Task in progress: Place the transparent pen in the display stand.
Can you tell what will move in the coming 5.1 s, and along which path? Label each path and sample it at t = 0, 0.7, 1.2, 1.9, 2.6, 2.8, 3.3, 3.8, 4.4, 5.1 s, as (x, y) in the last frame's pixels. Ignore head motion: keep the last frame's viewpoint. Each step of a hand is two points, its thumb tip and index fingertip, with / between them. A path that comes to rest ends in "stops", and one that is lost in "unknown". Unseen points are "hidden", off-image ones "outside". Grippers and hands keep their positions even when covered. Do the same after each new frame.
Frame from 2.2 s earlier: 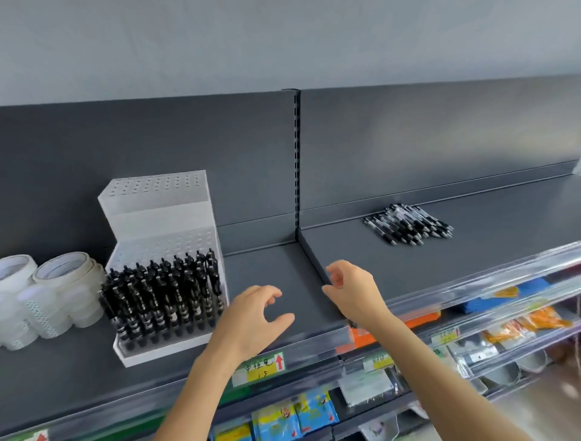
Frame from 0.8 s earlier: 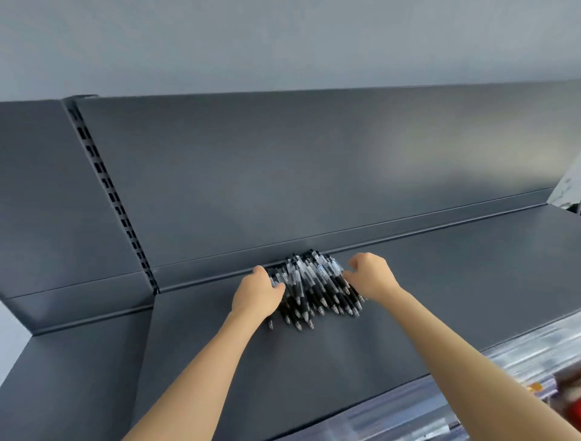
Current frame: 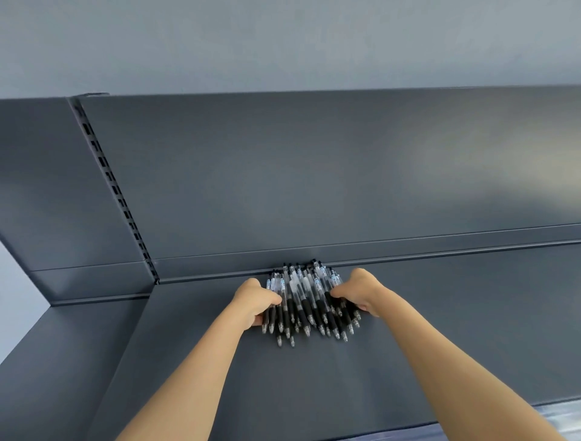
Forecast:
bunch of transparent pens: (271, 305) (263, 300) (236, 314) outside outside outside outside outside outside outside
transparent pen with black grip: hidden hidden (323, 279) (31, 354) outside outside outside outside outside outside
transparent pen with black grip: hidden (344, 296) (326, 278) (56, 356) outside outside outside outside outside outside
transparent pen with black grip: hidden (351, 296) (331, 282) (55, 364) outside outside outside outside outside outside
left hand: (279, 301)/(269, 296) (273, 290)/(265, 295) (245, 305)/(245, 304) outside outside outside outside outside outside outside
right hand: (338, 297)/(355, 288) (339, 288)/(354, 288) (312, 268)/(317, 278) (20, 341)/(31, 346) outside outside outside outside outside outside

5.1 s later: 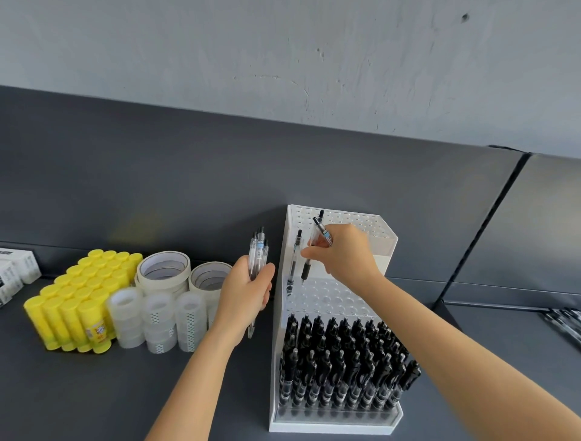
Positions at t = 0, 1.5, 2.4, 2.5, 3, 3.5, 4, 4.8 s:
bunch of transparent pens: (256, 275) (259, 274) (265, 269) (271, 264) (273, 253) (263, 261) (312, 253) (299, 252)
transparent pen with black grip: (312, 247) (306, 261) stops
transparent pen with black grip: (327, 236) (322, 247) (317, 263) stops
transparent pen with black grip: hidden hidden (284, 261) (291, 258) (333, 241) (328, 265) stops
transparent pen with black grip: hidden hidden hidden hidden hidden hidden (325, 250) (339, 265)
left hand: (271, 264)/(270, 269) (275, 264)/(274, 266) (285, 264)/(284, 264) (294, 261)/(292, 260) (287, 248)/(279, 261) (270, 254)/(272, 263) (316, 254)/(325, 257) (306, 259)/(313, 258)
right hand: (303, 249)/(318, 253) (316, 242)/(328, 248) (314, 260)/(331, 273) (309, 252)/(319, 262) (344, 214)/(346, 225) (325, 248)/(335, 254) (328, 243)/(329, 243) (341, 254)/(342, 255)

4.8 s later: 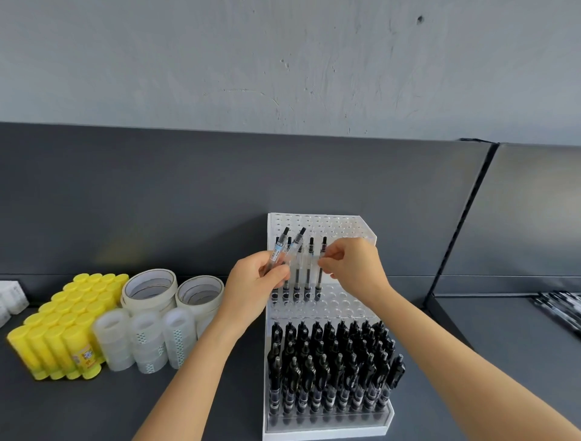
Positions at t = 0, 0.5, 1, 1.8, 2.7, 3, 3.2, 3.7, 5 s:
bunch of transparent pens: (278, 260) (311, 252) (296, 251) hidden hidden hidden hidden hidden hidden
transparent pen with black grip: hidden (318, 252) (335, 264) hidden (332, 268) stops
transparent pen with black grip: hidden hidden hidden (339, 252) (344, 269) stops
left hand: (285, 266)/(292, 264) (319, 257)/(324, 265) (297, 240)/(311, 252) (333, 252)/(342, 253) (318, 290)/(314, 272) (323, 294)/(321, 275) (334, 297)/(334, 276) (487, 338)/(475, 304) outside/(564, 309)
right hand: (322, 257)/(323, 258) (327, 240)/(329, 241) (344, 246)/(339, 245) (344, 238)/(343, 233) (342, 252)/(349, 248) (345, 264)/(352, 255) (372, 277)/(375, 264) (497, 327)/(495, 318) outside

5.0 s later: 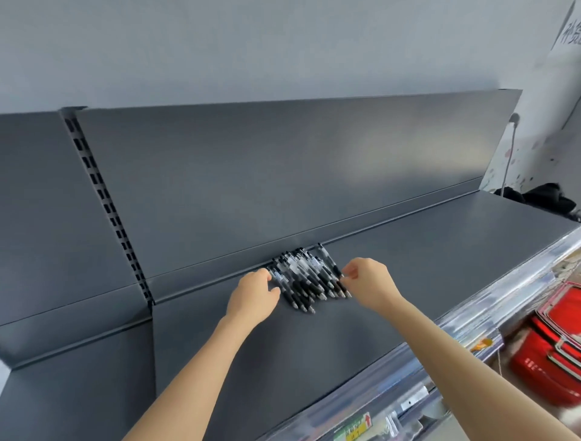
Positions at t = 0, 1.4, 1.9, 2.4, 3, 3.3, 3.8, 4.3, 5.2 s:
bunch of transparent pens: hidden (261, 294) (261, 305) (262, 309) (214, 332) (85, 422) outside outside outside
transparent pen with black grip: hidden hidden hidden (324, 264) (270, 272) (183, 316) outside outside outside
transparent pen with black grip: hidden hidden hidden hidden (289, 264) (211, 296) (8, 367) outside outside
transparent pen with black grip: hidden (336, 260) (340, 260) (339, 249) (295, 254) (214, 298) outside outside outside
left hand: (275, 286)/(269, 276) (259, 283)/(258, 284) (268, 282)/(258, 286) (265, 278)/(265, 285) (216, 285)/(221, 300) (101, 358)/(102, 378) outside outside outside
right hand: (348, 278)/(350, 277) (340, 263)/(341, 255) (326, 264)/(335, 254) (327, 250)/(330, 246) (271, 252)/(277, 252) (180, 297)/(189, 300) outside outside outside

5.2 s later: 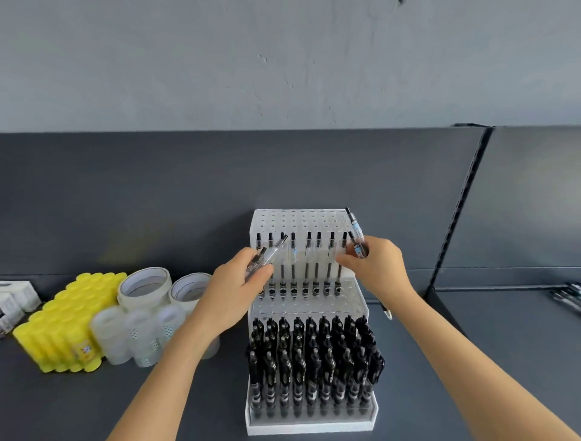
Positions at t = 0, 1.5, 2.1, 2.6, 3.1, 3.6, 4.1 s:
bunch of transparent pens: (251, 271) (246, 283) (232, 289) (225, 296) (214, 299) (213, 299) (227, 289)
transparent pen with black grip: (361, 256) (352, 264) (350, 263) (350, 263) (350, 263) (350, 263) hidden
transparent pen with black grip: (368, 262) (366, 250) (369, 243) (326, 226) (267, 257) (260, 273) hidden
left hand: (270, 264)/(264, 272) (264, 275)/(260, 282) (249, 274)/(248, 281) (243, 274)/(243, 282) (232, 279)/(231, 287) (230, 278)/(232, 283) (248, 275)/(248, 279)
right hand: (339, 252)/(352, 262) (344, 254)/(361, 259) (356, 260)/(362, 263) (310, 230)/(316, 249) (260, 256)/(271, 268) (254, 270)/(266, 283) (248, 251)/(260, 269)

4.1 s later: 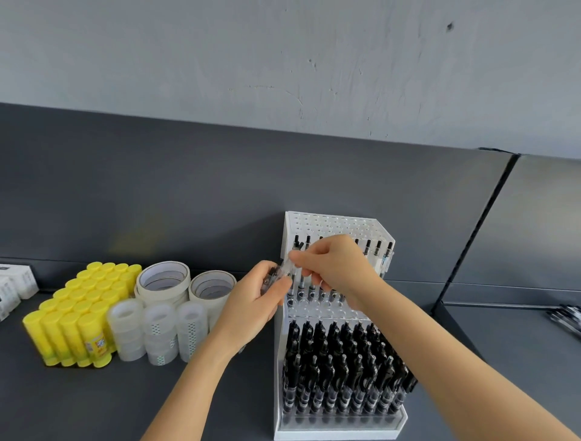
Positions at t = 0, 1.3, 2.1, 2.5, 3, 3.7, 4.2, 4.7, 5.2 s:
bunch of transparent pens: (267, 289) (252, 315) (257, 290) (255, 292) (261, 281) hidden hidden hidden hidden
transparent pen with black grip: (283, 268) (307, 273) (308, 274) (308, 274) (308, 274) (308, 274) hidden hidden hidden
transparent pen with black grip: hidden hidden (318, 259) (326, 259) (318, 273) (323, 274) stops
transparent pen with black grip: hidden hidden hidden hidden hidden (350, 253) (336, 267) (332, 272) (332, 273)
transparent pen with black grip: hidden hidden hidden hidden hidden (296, 262) (305, 259) (314, 262) (313, 265)
left hand: (290, 276)/(288, 280) (265, 277)/(271, 275) (273, 262)/(276, 267) (268, 264)/(274, 270) (282, 261)/(283, 267) (302, 230)/(313, 250) (309, 235)/(312, 244) (315, 254)/(307, 248) (315, 257)/(310, 250)
right hand: (291, 252)/(301, 271) (308, 252)/(314, 262) (344, 233)/(339, 237) (340, 228)/(337, 233) (326, 248)/(325, 249) (361, 226)/(360, 230) (341, 242)/(342, 247) (329, 250)/(335, 253) (332, 254)/(337, 259)

